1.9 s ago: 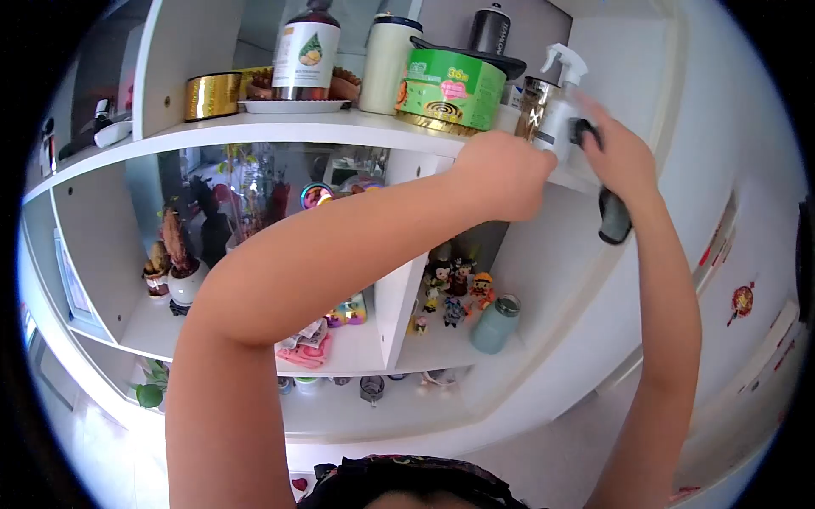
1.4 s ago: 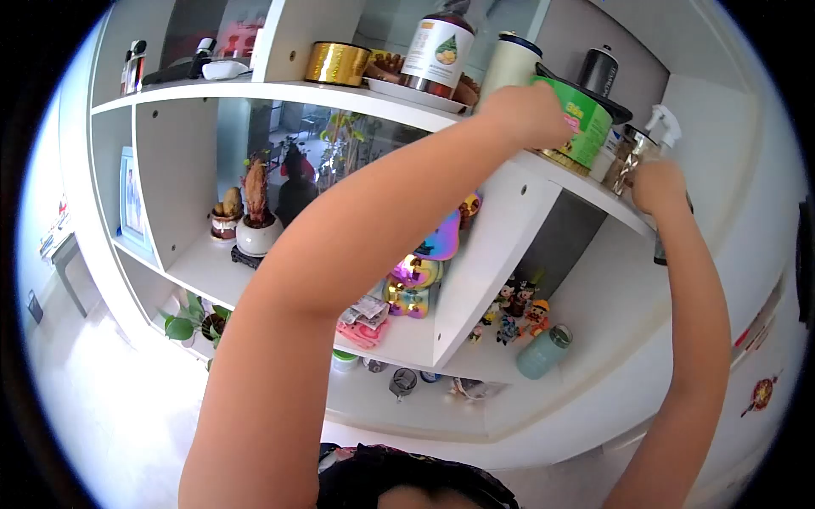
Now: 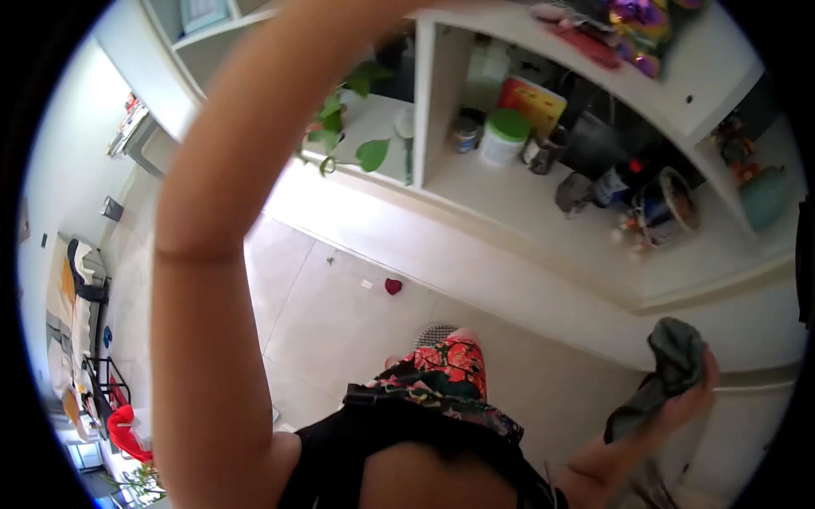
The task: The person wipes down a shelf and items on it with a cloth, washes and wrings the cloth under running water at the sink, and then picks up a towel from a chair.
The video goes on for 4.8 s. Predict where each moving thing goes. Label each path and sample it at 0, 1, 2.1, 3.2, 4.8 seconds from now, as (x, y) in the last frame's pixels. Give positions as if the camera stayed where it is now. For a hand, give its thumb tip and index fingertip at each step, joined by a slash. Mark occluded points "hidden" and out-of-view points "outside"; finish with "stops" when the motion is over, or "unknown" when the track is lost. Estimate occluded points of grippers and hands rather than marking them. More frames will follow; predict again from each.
gray cleaning cloth: hidden (275, 387) (108, 295) (71, 320) (78, 406)
white portable air cooler: (143, 433) (143, 433) (143, 433) (147, 433) (182, 433)

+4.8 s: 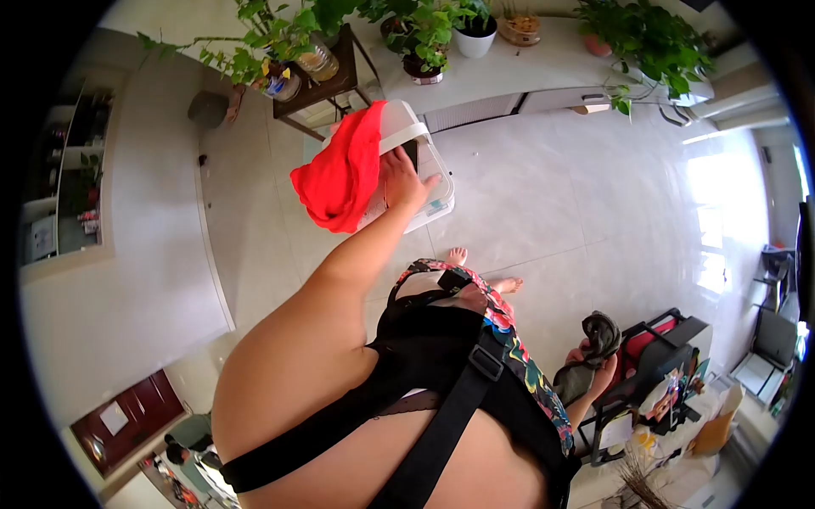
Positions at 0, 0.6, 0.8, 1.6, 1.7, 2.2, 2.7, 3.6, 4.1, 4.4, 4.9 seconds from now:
gray cleaning cloth: (590, 355) (679, 313) (703, 316) (744, 341) (746, 342) (780, 335) (774, 357) (780, 379) hidden hidden hidden
left hand: (436, 171)/(396, 142) (535, 224)/(519, 206) (510, 248)/(505, 248) (746, 200)/(743, 198) (746, 221)/(744, 218) (744, 229)/(740, 227) (783, 296)/(782, 294) (790, 329)/(789, 328) (785, 334)/(784, 333) unknown
right hand: (614, 349)/(607, 333) (695, 303)/(690, 293) (717, 304)/(711, 295) (747, 348)/(750, 340) (748, 348)/(751, 341) (781, 340)/(783, 335) (774, 361)/(776, 358) (779, 383)/(781, 381) unknown

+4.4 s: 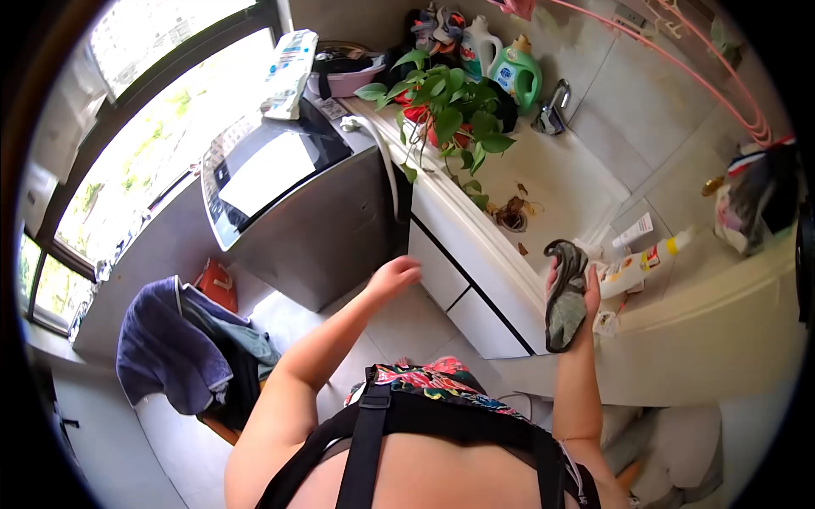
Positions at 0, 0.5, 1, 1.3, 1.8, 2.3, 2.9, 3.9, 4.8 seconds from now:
gray cleaning cloth: (564, 295) (557, 192) (537, 173) stops
left hand: (417, 270)/(419, 265) (551, 133)/(549, 122) (554, 121)/(551, 115) (549, 135)/(548, 122) (532, 154)/(531, 151) (534, 163)/(530, 155) (540, 152)/(539, 160) (546, 160)/(542, 161) (549, 135)/(548, 135)
right hand: (592, 260)/(570, 250) (571, 175)/(561, 169) (556, 160)/(548, 156) (547, 149)/(538, 145) (542, 158)/(541, 157) (552, 161)/(553, 164) (537, 154)/(538, 158) (548, 161)/(534, 157) (537, 169)/(541, 169)

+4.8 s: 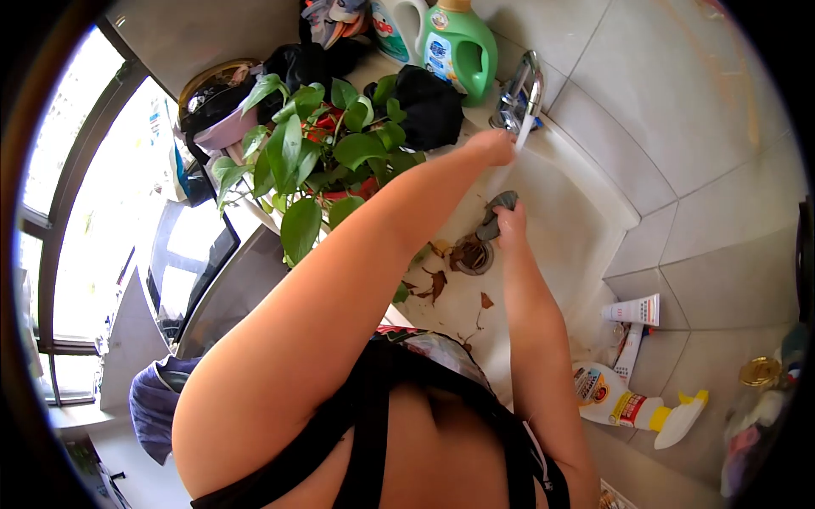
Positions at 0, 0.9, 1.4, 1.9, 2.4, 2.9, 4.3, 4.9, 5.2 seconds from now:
gray cleaning cloth: (497, 215) (500, 256) (489, 264) (470, 281) (472, 285) hidden (465, 272) (486, 273) (485, 281)
left hand: (512, 149)/(512, 144) (531, 213)/(525, 227) (500, 266)/(497, 271) (481, 296)/(466, 295) (457, 293)/(457, 287) (474, 278)/(472, 277) (479, 272)/(463, 275) (470, 277)/(471, 270) (473, 275)/(482, 265)
right hand: (496, 202)/(505, 195) (517, 241)/(512, 228) (510, 248)/(496, 248) (468, 283)/(471, 261) (464, 292)/(473, 274) (468, 295)/(472, 299) (489, 277)/(484, 256) (486, 282)/(494, 267) (476, 290)/(476, 286)

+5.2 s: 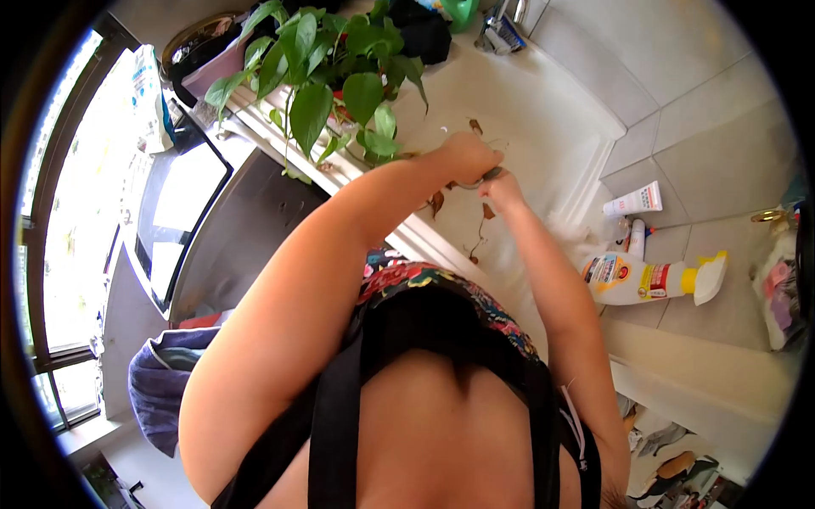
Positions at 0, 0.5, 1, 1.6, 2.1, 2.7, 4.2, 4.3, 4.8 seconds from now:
gray cleaning cloth: (490, 174) (508, 145) (484, 171) (413, 207) (398, 369) outside outside outside outside
left hand: (478, 168)/(485, 158) (490, 149)/(495, 137) (463, 183)/(458, 164) (405, 229)/(404, 183) (385, 356)/(393, 343) outside outside outside outside
right hand: (482, 185)/(481, 182) (495, 155)/(498, 144) (518, 152)/(511, 139) (490, 196)/(493, 184) (411, 387)/(445, 357) outside outside outside outside

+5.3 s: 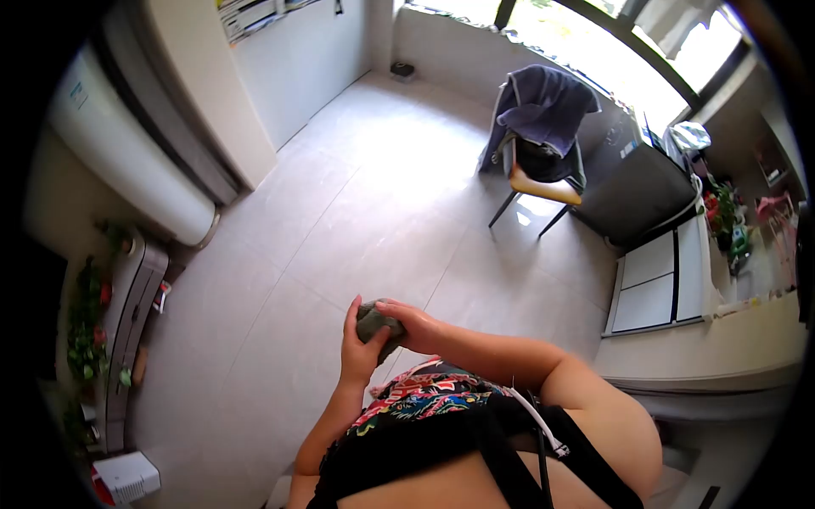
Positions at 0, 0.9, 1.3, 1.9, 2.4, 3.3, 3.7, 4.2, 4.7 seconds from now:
gray cleaning cloth: (378, 327) (462, 204) (510, 143) (576, 217) (590, 226) (546, 192) (525, 188) (425, 196) (299, 212)
chair with yellow seat: (542, 176) (542, 176) (542, 176) (579, 126) (582, 142) (545, 142) (531, 136) (420, 150) (294, 174)
purple towel: (548, 107) (548, 107) (548, 107) (558, 95) (567, 100) (558, 105) (556, 95) (486, 85) (357, 87)
black garment: (542, 160) (542, 160) (542, 160) (537, 170) (541, 175) (529, 178) (510, 172) (410, 180) (316, 200)
gray-green garment: (577, 172) (577, 172) (577, 172) (574, 173) (575, 176) (572, 190) (545, 208) (462, 217) (359, 230)
left hand: (387, 329)/(362, 298) (457, 190)/(460, 191) (507, 133)/(503, 135) (569, 211)/(564, 214) (583, 219)/(577, 223) (535, 187)/(538, 189) (515, 181)/(517, 181) (409, 184)/(414, 187) (285, 204)/(290, 208)
right hand: (381, 302)/(368, 306) (583, 198)/(579, 200) (608, 170)/(607, 172) (581, 89)/(584, 84) (585, 87)/(586, 86) (576, 90)/(572, 87) (584, 87)/(580, 83) (528, 77)/(524, 71) (401, 59)/(397, 55)

